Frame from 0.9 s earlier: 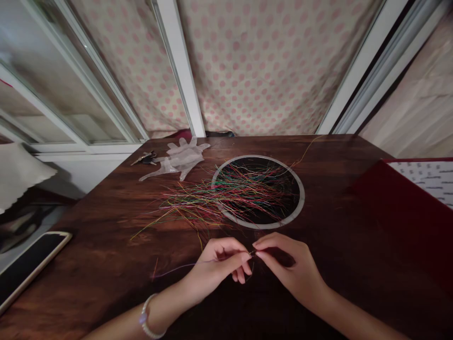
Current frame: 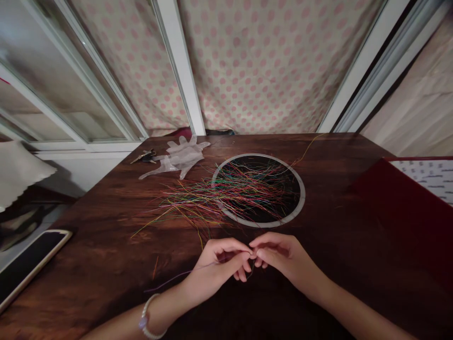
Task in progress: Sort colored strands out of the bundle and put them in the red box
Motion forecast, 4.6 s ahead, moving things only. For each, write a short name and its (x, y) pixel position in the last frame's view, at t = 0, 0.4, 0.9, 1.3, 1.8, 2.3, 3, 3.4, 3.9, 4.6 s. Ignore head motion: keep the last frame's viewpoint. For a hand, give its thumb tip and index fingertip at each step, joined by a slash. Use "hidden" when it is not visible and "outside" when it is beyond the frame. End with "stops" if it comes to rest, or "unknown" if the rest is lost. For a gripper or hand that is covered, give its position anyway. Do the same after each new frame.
right hand: (256, 252)/(249, 249) (255, 254)/(251, 250) (254, 256)/(257, 254) (256, 253)/(259, 253) (255, 250)/(253, 249) (260, 257)/(255, 258) stops

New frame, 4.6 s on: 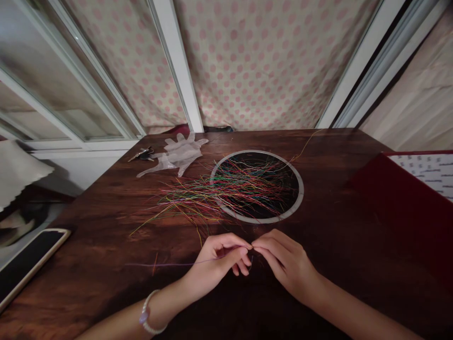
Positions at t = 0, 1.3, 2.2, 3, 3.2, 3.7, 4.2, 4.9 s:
purple and green strands: (248, 249) (252, 261) (250, 257) (251, 258) (252, 258) (254, 265) (252, 262) (251, 259)
left hand: (251, 248)/(253, 251) (255, 260)/(256, 268) (250, 250)/(251, 262) (254, 258)/(254, 268) (255, 259)/(254, 269) (253, 265)/(255, 275) (252, 258)/(252, 267) (252, 255)/(250, 266)
right hand: (262, 248)/(253, 250) (264, 251)/(256, 261) (263, 254)/(252, 251) (254, 253)/(252, 258) (251, 255)/(253, 258) (255, 260)/(260, 269) (255, 252)/(259, 266) (261, 255)/(253, 258)

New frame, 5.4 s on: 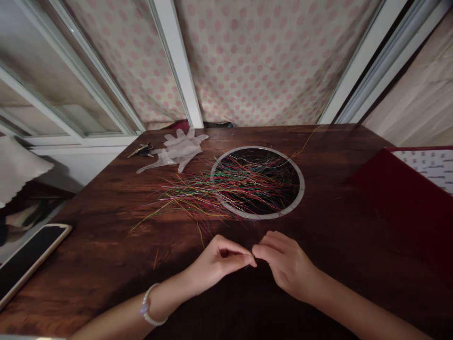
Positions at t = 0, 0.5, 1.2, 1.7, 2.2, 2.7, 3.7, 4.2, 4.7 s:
purple and green strands: (253, 258) (252, 259) (253, 256) (253, 256) (255, 253) (256, 252) (235, 235) (224, 223) (232, 234)
left hand: (254, 259)/(256, 270) (250, 262)/(254, 274) (256, 258)/(263, 268) (255, 257)/(262, 275) (254, 255)/(259, 276) (253, 254)/(262, 278) (242, 234)/(244, 250) (229, 221)/(233, 224) (230, 222)/(234, 226)
right hand: (264, 249)/(256, 262) (263, 252)/(256, 265) (267, 250)/(262, 264) (269, 249)/(263, 263) (272, 246)/(261, 253) (276, 241)/(263, 247) (274, 220)/(268, 211) (249, 254)/(237, 259) (248, 263)/(250, 271)

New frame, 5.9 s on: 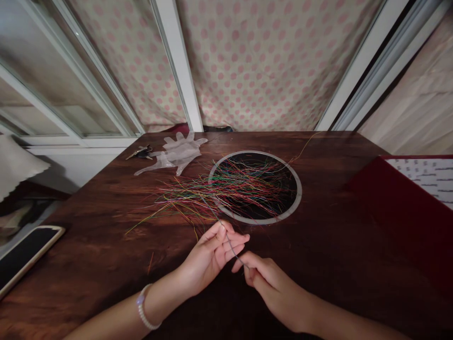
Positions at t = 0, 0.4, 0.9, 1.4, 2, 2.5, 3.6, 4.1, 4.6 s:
red strands: hidden hidden hidden hidden hidden (257, 201) (242, 233) (239, 240) (240, 240)
left hand: (229, 228)/(230, 233) (227, 227)/(230, 232) (238, 249)/(246, 253) (245, 253)/(250, 263) (248, 276)/(253, 288) (231, 248)/(240, 250) (232, 241)/(239, 237) (235, 244)/(240, 245) (234, 243)/(241, 243)
right hand: (250, 271)/(239, 280) (253, 261)/(243, 269) outside outside (251, 214)/(244, 213) (264, 203)/(262, 206) (259, 229)/(256, 227) (251, 242)/(246, 244) (251, 244)/(245, 244)

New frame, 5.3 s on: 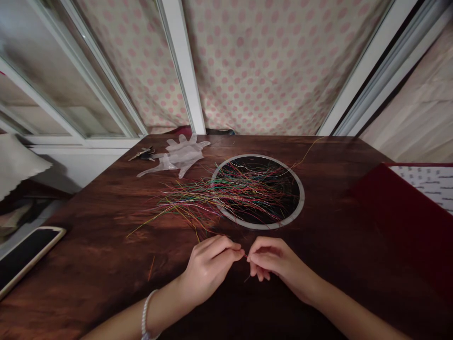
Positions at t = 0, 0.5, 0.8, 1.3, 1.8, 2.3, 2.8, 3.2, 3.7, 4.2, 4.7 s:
red strands: (243, 253) (244, 257) (245, 257) (245, 254) (246, 254) (245, 256) (245, 257) (204, 237) (249, 266) (250, 253) (239, 242)
left hand: (239, 254)/(244, 259) (237, 256)/(239, 260) (237, 258)/(246, 258) (238, 254)/(245, 256) (238, 251)/(244, 256) (238, 252)/(245, 255) (237, 252)/(245, 258) (237, 253)/(245, 257) (237, 259)/(246, 262) (216, 259)/(225, 263) (219, 241)/(231, 248)
right hand: (249, 255)/(249, 263) (252, 254)/(250, 263) (250, 255)/(249, 264) (254, 253)/(254, 254) (256, 256)/(254, 256) (252, 256)/(253, 268) (252, 259)/(253, 265) (261, 262)/(260, 270) (271, 279)/(264, 282) (290, 249)/(283, 246) (262, 251)/(266, 219)

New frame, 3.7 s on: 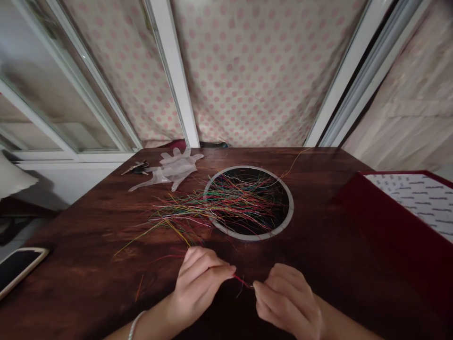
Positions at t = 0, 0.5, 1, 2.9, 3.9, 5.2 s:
red strands: (237, 278) (238, 264) (228, 254) hidden hidden hidden
left hand: (225, 271)/(235, 273) (204, 272)/(214, 276) (208, 254)/(221, 261) (228, 269)/(234, 269) (208, 246)/(211, 232) (232, 169)/(232, 169)
right hand: (260, 290)/(252, 293) (277, 258)/(268, 255) (249, 262)/(253, 229) unknown

